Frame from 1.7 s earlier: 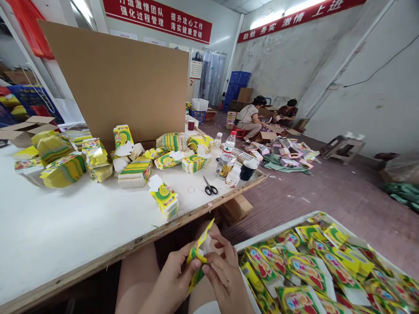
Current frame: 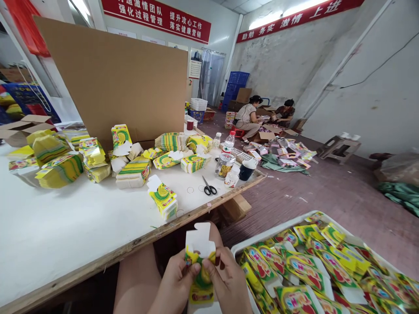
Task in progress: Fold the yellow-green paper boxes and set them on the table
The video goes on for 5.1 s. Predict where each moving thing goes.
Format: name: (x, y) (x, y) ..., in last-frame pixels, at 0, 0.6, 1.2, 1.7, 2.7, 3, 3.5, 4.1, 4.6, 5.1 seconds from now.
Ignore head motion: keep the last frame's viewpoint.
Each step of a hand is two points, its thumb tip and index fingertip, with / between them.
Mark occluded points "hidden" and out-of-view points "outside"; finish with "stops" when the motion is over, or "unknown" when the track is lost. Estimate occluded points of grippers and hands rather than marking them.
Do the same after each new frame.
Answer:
yellow-green paper box: (200, 266) (202, 256) (203, 262) (207, 281) (203, 274) (203, 275) (205, 277) (205, 277) (204, 275) (206, 279)
left hand: (206, 264)/(208, 256) (199, 258)/(190, 237) (196, 264)/(192, 238) (205, 291)/(203, 264) (199, 272)/(202, 243) (199, 277)/(201, 243) (203, 277)/(205, 244) (201, 274)/(203, 242) (201, 274)/(203, 242) (204, 276)/(204, 241)
right hand: (206, 257)/(208, 263) (208, 256)/(209, 248) (217, 261)/(215, 242) (217, 259)/(212, 269) (206, 264)/(205, 241) (207, 259)/(208, 242) (204, 262)/(208, 241) (207, 263)/(207, 240) (208, 258)/(208, 242) (214, 253)/(209, 240)

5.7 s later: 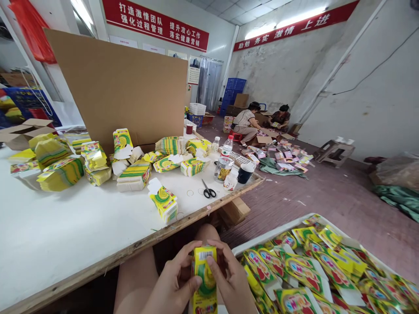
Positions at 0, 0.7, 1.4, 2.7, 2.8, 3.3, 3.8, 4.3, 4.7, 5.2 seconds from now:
yellow-green paper box: hidden (164, 197) (164, 197) (203, 284) (204, 280) (214, 297) (218, 290) (227, 283) (235, 306) (225, 298)
left hand: (204, 276)/(204, 243) (199, 273)/(200, 243) (202, 253)/(206, 240) (190, 265)/(197, 254) (196, 271)/(201, 262) (208, 291)/(212, 273) (221, 277)/(221, 262) (224, 278)/(210, 248) (228, 298)/(221, 262) (223, 287)/(221, 262)
right hand: (209, 256)/(206, 242) (210, 256)/(205, 248) (221, 251)/(215, 247) (215, 278)/(214, 271) (215, 283)/(213, 280) unknown

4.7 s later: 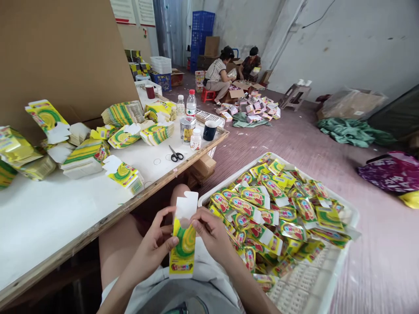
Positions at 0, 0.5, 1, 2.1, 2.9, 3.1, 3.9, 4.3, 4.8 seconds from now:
yellow-green paper box: hidden (120, 172) (120, 172) (175, 214) (174, 218) (172, 225) (174, 235) (176, 236) (177, 232)
left hand: (178, 236)/(176, 212) (177, 229)/(179, 212) (179, 228)/(178, 211) (162, 233)/(161, 208) (167, 221)/(165, 207) (165, 227)/(162, 206) (171, 235)/(174, 214) (174, 235)/(177, 212) (175, 230)/(178, 209)
right hand: (192, 220)/(190, 226) (188, 224)/(184, 210) (185, 221)/(182, 210) (177, 215)/(178, 212) (175, 223)/(179, 221) (179, 224)/(180, 206) (181, 222)/(179, 211) (180, 226)/(180, 213) (181, 221)/(183, 209)

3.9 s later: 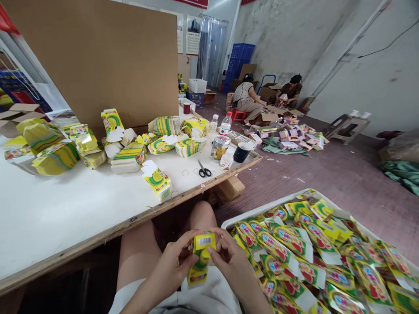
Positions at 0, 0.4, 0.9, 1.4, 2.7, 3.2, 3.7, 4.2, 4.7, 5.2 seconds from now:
yellow-green paper box: (201, 257) (203, 258) (204, 254) (233, 263) hidden hidden hidden hidden hidden hidden
yellow-green paper box: hidden hidden (157, 178) (157, 178) (190, 236) (190, 233) (198, 247) (201, 263) (200, 259) (200, 256)
left hand: (198, 256)/(203, 233) (202, 258)/(208, 232) (205, 252)/(208, 229) (203, 235)/(206, 215) (183, 235)/(196, 219) (192, 231)/(196, 227) (197, 247)/(194, 231) (202, 261)/(199, 232) (200, 253)/(206, 233) (202, 251)/(205, 230)
right hand: (210, 245)/(207, 232) (207, 248)/(207, 233) (209, 244)/(210, 230) (237, 239)/(232, 235) (200, 238)/(199, 235) (197, 242)/(197, 246) (206, 243)/(206, 225) (207, 242)/(203, 249) (207, 243)/(203, 231) (206, 243)/(204, 228)

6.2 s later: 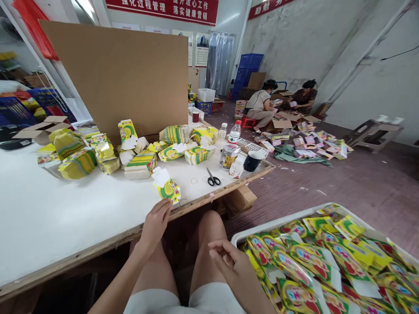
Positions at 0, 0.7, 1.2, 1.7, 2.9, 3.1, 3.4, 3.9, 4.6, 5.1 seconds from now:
yellow-green paper box: (168, 188) (195, 254) (196, 249) (203, 266) (204, 266) (205, 265) (213, 271) hidden hidden hidden
yellow-green paper box: hidden hidden hidden hidden hidden (166, 187) (166, 187) (166, 188) (195, 252) (190, 251)
left hand: (171, 208)/(175, 202) (190, 254)/(204, 234) (199, 246)/(199, 235) (202, 268)/(200, 245) (206, 265)/(208, 239) (208, 262)/(207, 237) (217, 268)/(219, 245) (174, 200)/(173, 192) (190, 252)/(198, 228) (194, 250)/(200, 246)
right hand: (212, 248)/(208, 246) (205, 253)/(204, 250) (202, 254)/(204, 261) (212, 256)/(209, 238) (210, 255)/(213, 237) (216, 249)/(214, 236) (219, 249)/(214, 243) (250, 268)/(247, 264) (210, 251)/(209, 244) (198, 258)/(199, 258)

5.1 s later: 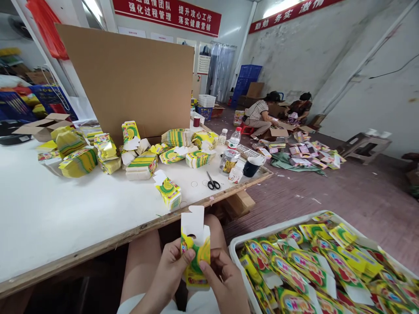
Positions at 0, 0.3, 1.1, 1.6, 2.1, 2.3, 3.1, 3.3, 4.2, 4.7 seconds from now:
yellow-green paper box: (195, 251) (201, 250) (204, 280) (202, 276) (202, 275) (213, 278) hidden hidden hidden hidden
yellow-green paper box: hidden hidden hidden hidden (168, 188) (168, 188) (170, 194) (202, 226) (195, 242) (193, 243)
left hand: (198, 251)/(202, 247) (196, 249)/(188, 225) (202, 276)/(207, 245) (200, 268)/(207, 243) (205, 265)/(208, 243) (210, 261)/(213, 239) (163, 212)/(174, 201) (188, 249)/(203, 240) (196, 244)/(201, 236) (193, 235)/(195, 238)
right hand: (201, 260)/(200, 260) (205, 257)/(208, 246) (222, 251)/(220, 248) (206, 260)/(205, 244) (210, 254)/(206, 243) (229, 252)/(224, 251) (208, 242)/(202, 244) (214, 238)/(208, 233) (202, 256)/(200, 256) (201, 255)/(204, 265)

